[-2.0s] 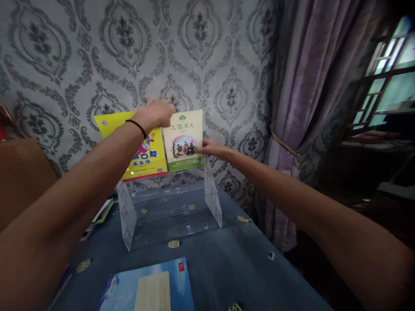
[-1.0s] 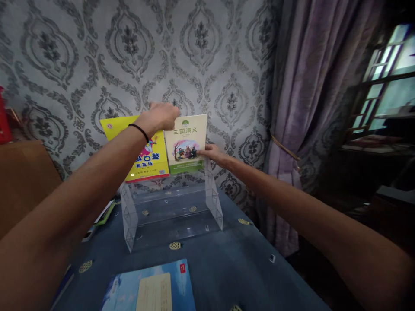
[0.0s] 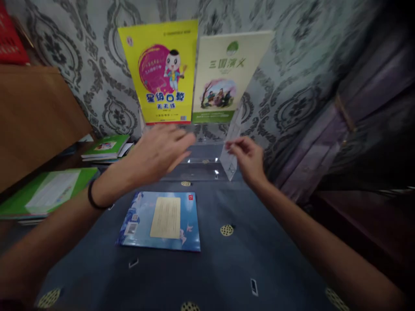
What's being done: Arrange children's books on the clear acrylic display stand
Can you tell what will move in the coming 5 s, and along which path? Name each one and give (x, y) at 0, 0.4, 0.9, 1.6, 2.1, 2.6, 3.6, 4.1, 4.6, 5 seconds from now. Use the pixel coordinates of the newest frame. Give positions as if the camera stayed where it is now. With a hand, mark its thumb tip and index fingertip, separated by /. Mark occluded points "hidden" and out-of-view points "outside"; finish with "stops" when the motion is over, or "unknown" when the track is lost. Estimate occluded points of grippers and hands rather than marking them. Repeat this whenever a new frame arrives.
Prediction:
blue fairy tale book: (161, 219) (161, 219) (161, 219) (161, 219) (161, 219) (164, 218) (160, 217) (159, 214) (165, 229) (174, 231)
left hand: (188, 151)/(189, 146) (159, 200)/(163, 189) (158, 205)/(163, 194) (156, 206)/(162, 194) (149, 207)/(153, 194) (147, 244)/(151, 221) (136, 217)/(129, 230) (130, 214)/(127, 229) (142, 231)/(143, 238) (143, 216)/(144, 219)
right hand: (230, 145)/(228, 144) (171, 213)/(166, 199) (167, 217)/(163, 201) (178, 216)/(173, 196) (175, 216)/(175, 195) (173, 215)/(174, 197) (180, 217)/(180, 212) (186, 208)/(187, 195) (184, 203)/(182, 206) (188, 204)/(188, 199)

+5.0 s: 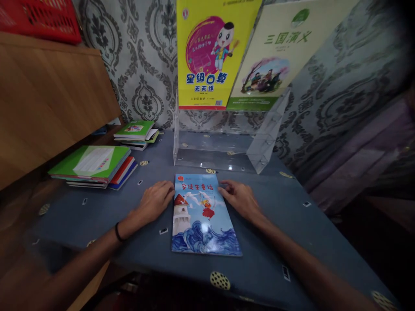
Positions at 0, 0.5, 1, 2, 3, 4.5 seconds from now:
left hand: (174, 192)/(173, 195) (173, 190)/(179, 185) (173, 189)/(178, 186) (187, 180)/(187, 183) (210, 184)/(220, 186) (226, 214)/(232, 212)
right hand: (218, 187)/(216, 184) (171, 192)/(169, 177) (173, 193)/(171, 177) (218, 179)/(210, 172) (224, 174)/(215, 170) (223, 175)/(215, 177)

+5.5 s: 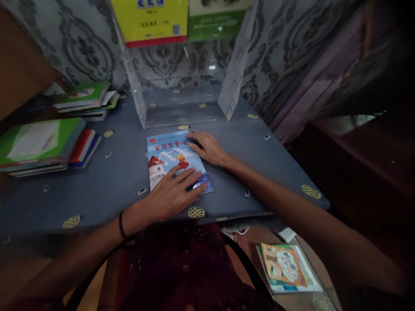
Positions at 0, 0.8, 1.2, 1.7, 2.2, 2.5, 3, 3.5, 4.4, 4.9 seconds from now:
blue fairy tale book: (176, 160) (176, 160) (176, 160) (173, 162) (171, 119) (171, 162) (168, 161) (168, 161) (168, 161) (169, 154)
left hand: (196, 195)/(203, 184) (149, 207)/(156, 193) (158, 195)/(158, 178) (155, 173)/(157, 164) (129, 162)/(155, 139) (140, 191)/(162, 179) (146, 190)/(157, 185) (141, 190)/(161, 180) (138, 190)/(161, 180) (137, 176)/(151, 168)
right hand: (188, 144)/(184, 138) (188, 213)/(179, 190) (201, 208)/(196, 186) (204, 204)/(195, 183) (217, 100)/(175, 110) (211, 128)/(196, 134) (130, 189)/(125, 175) (138, 168)/(133, 155) (172, 200)/(161, 177) (199, 164)/(196, 156)

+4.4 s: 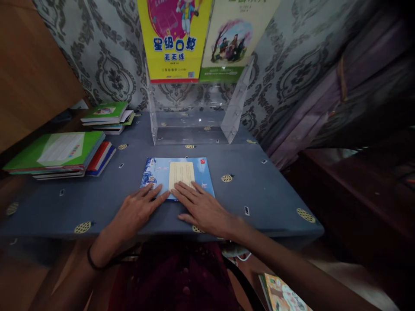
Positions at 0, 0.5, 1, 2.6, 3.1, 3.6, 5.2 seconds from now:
blue fairy tale book: (178, 177) (179, 170) (161, 143) (186, 128) outside outside outside
left hand: (148, 201)/(169, 193) (150, 188)/(162, 182) (132, 160)/(135, 154) (163, 127)/(158, 127) outside outside (218, 3)/outside
right hand: (178, 213)/(170, 191) (205, 182)/(202, 174) (182, 143)/(182, 137) (202, 134)/(200, 124) outside outside unknown

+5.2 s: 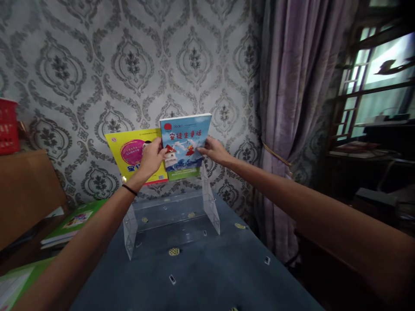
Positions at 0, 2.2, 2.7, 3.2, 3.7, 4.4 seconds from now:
blue fairy tale book: (185, 143) (183, 153) (183, 154) hidden hidden (184, 155)
left hand: (165, 149)/(166, 147) (128, 140)/(132, 125) (137, 134)/(143, 126) (140, 135)/(147, 133) (140, 137)/(149, 130) (105, 144)/(111, 133)

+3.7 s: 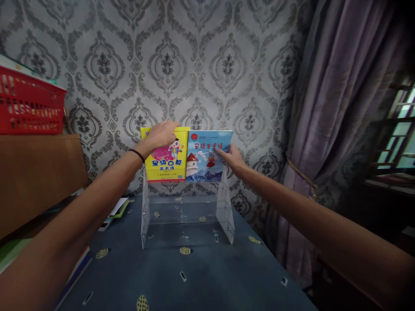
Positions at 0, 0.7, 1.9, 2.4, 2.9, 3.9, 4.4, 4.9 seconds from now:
left hand: (171, 135)/(179, 130) (142, 137)/(147, 127) (130, 189)/(131, 187) (152, 150)/(156, 154) (155, 147)/(159, 153) (150, 144)/(158, 150) stops

